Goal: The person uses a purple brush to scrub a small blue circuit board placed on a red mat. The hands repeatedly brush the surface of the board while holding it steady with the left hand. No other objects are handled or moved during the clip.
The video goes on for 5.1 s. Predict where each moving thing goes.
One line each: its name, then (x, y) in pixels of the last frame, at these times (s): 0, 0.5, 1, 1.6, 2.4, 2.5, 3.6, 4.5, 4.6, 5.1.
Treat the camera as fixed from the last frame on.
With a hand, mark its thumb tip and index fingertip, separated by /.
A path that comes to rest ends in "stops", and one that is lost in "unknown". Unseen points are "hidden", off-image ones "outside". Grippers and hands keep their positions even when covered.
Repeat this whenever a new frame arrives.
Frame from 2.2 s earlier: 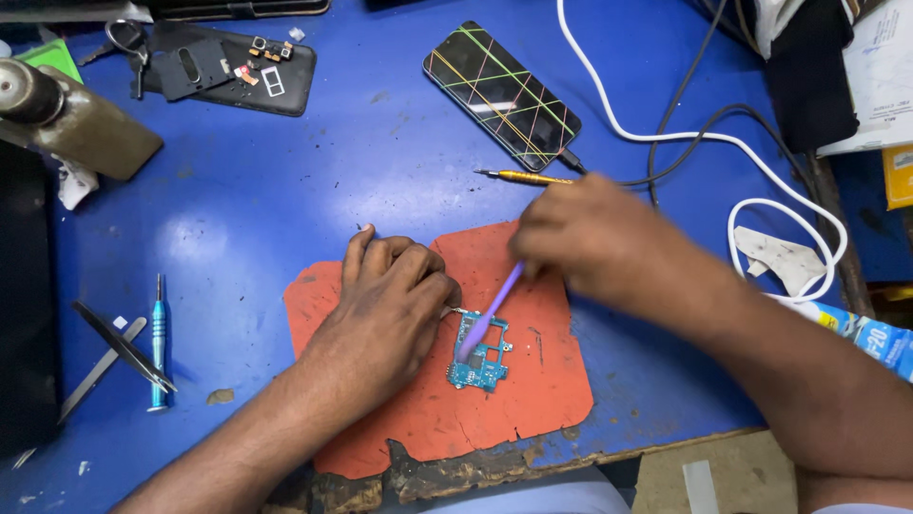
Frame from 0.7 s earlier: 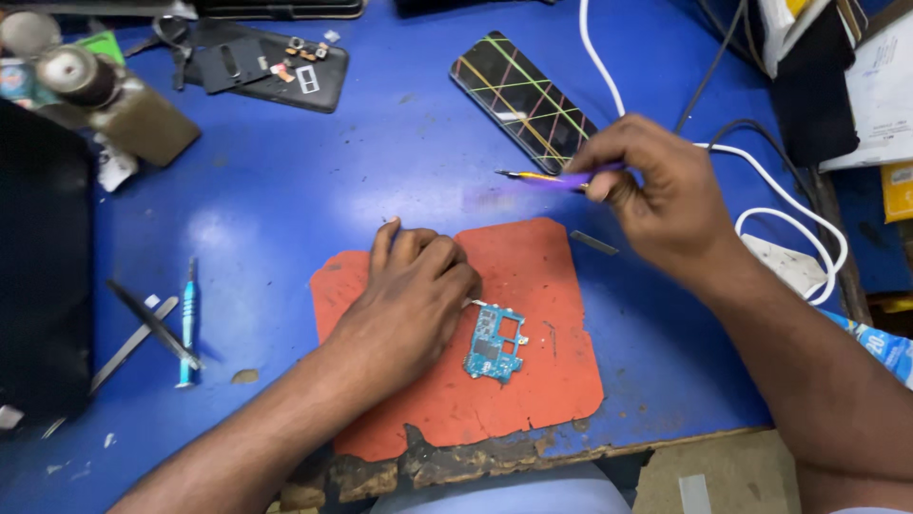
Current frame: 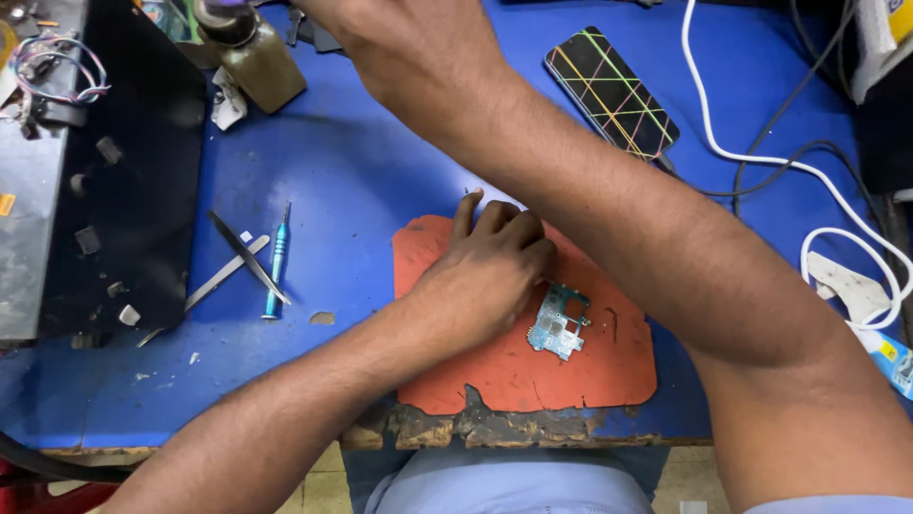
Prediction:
purple brush: hidden hidden hidden (592, 293) (583, 295) (590, 282) (592, 271) (598, 258) (585, 274) (600, 258)

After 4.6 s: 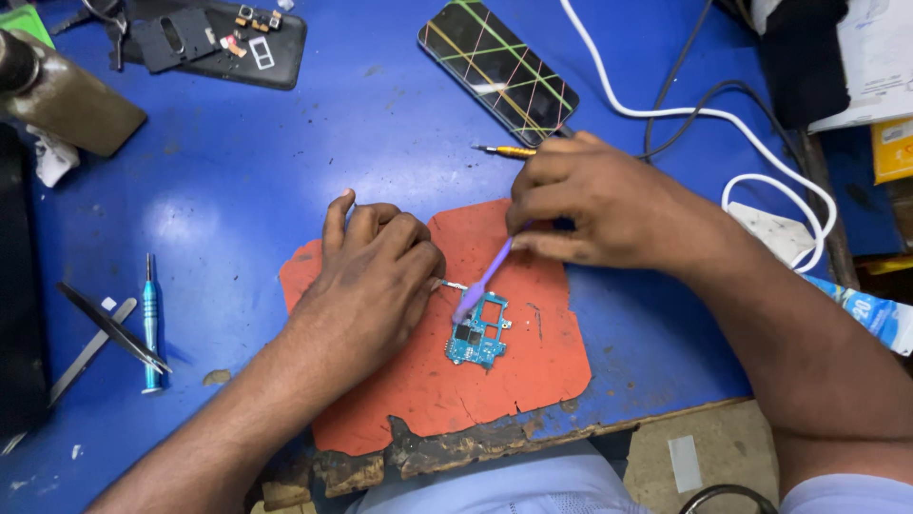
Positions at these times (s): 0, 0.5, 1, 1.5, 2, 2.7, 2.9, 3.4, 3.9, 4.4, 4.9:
purple brush: (492, 268) (506, 249) (494, 277) (503, 264) (485, 312) (507, 296) (495, 323) (486, 292) (482, 288) (473, 299) (482, 277)
right hand: (529, 247)/(524, 225) (534, 246)/(530, 223) (535, 251)/(531, 231) (524, 264)/(519, 244) (519, 281)/(510, 262) (536, 285)/(526, 266) (534, 291)/(521, 272) (515, 286)/(507, 264) (511, 279)/(499, 258) stops

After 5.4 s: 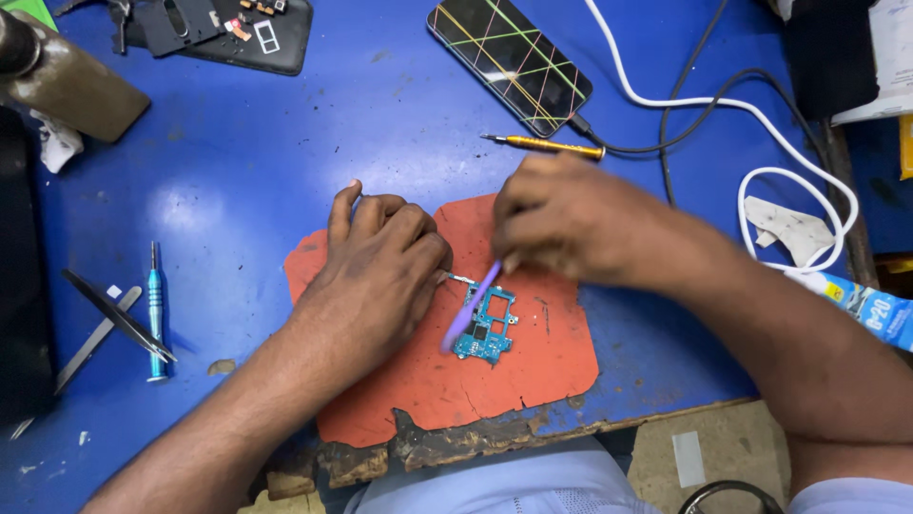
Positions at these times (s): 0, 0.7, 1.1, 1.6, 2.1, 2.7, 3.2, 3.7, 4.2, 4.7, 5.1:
purple brush: (481, 291) (484, 305) (487, 313) (505, 296) (517, 299) (503, 301) (497, 267) (488, 295) (501, 254) (489, 291) (499, 267)
right hand: (520, 263)/(504, 250) (531, 266)/(510, 256) (549, 267)/(521, 263) (540, 264)/(514, 263) (553, 269)/(525, 268) (549, 264)/(517, 257) (540, 244)/(521, 238) (540, 257)/(511, 249) (541, 236)/(519, 234) (541, 247)/(516, 241) (535, 237)/(514, 233)

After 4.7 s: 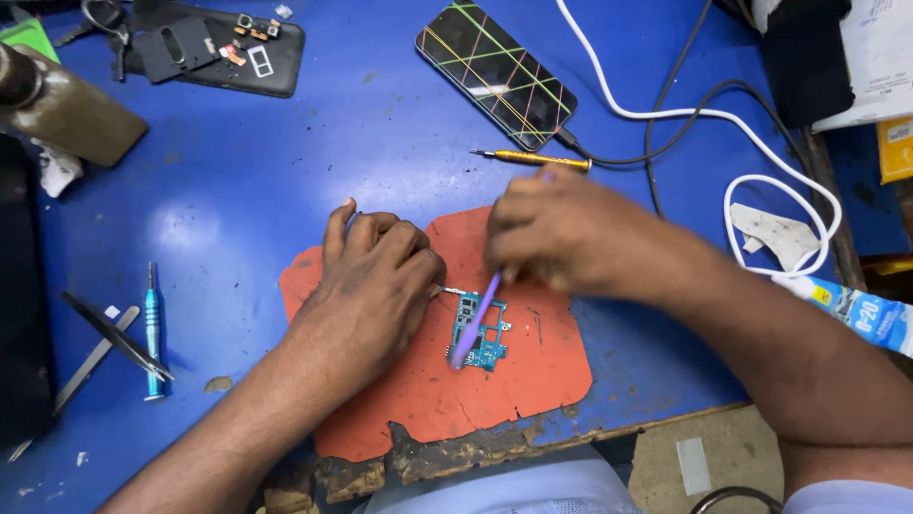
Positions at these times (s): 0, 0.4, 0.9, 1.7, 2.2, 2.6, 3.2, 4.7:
purple brush: (484, 307) (493, 283) (488, 281) (481, 313) (504, 259) (500, 258) (497, 277) (495, 268)
right hand: (534, 263)/(508, 258) (528, 254)/(506, 250) (529, 250)/(513, 246) (532, 261)/(509, 256) (538, 244)/(517, 244) (525, 242)/(509, 239) (534, 246)/(518, 245) (534, 246)/(515, 244)

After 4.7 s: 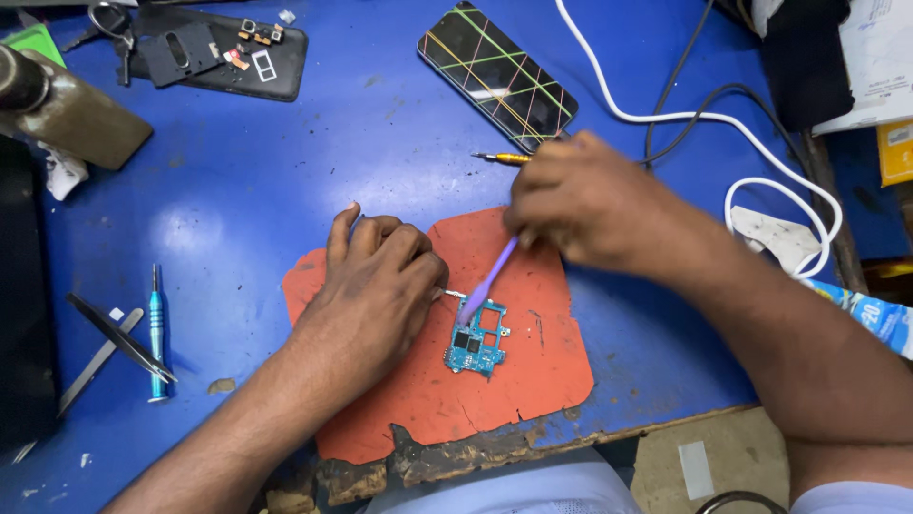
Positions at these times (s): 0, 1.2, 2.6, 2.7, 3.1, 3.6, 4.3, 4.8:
purple brush: (496, 268) (480, 307) (500, 285) (488, 313) (493, 331) (498, 293) (484, 287) (486, 287)
right hand: (536, 246)/(516, 244) (527, 268)/(496, 265) (531, 269)/(502, 267) (534, 271)/(502, 268) (545, 285)/(513, 280) (544, 264)/(518, 265) (526, 252)/(508, 248) (524, 254)/(500, 252)

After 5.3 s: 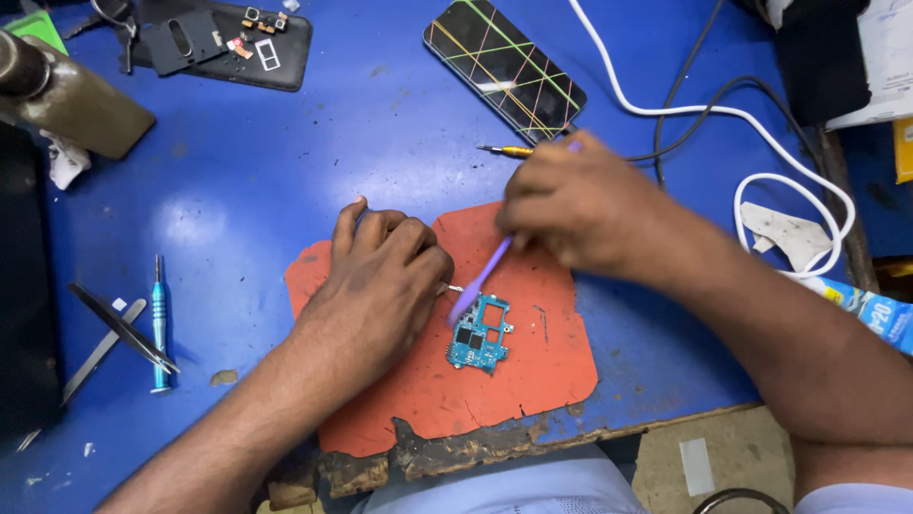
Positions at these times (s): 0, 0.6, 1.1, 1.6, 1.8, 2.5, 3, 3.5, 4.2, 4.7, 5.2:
purple brush: (489, 267) (502, 258) (482, 312) (502, 267) (482, 312) (480, 312) (493, 271) (486, 304) (493, 278) (484, 288) (491, 284)
right hand: (533, 238)/(516, 236) (535, 250)/(515, 243) (534, 261)/(512, 253) (541, 253)/(526, 247) (538, 256)/(518, 252) (540, 260)/(518, 259) (534, 252)/(516, 250) (534, 267)/(507, 262) (534, 254)/(511, 248) (531, 248)/(517, 245) (532, 257)/(506, 254)

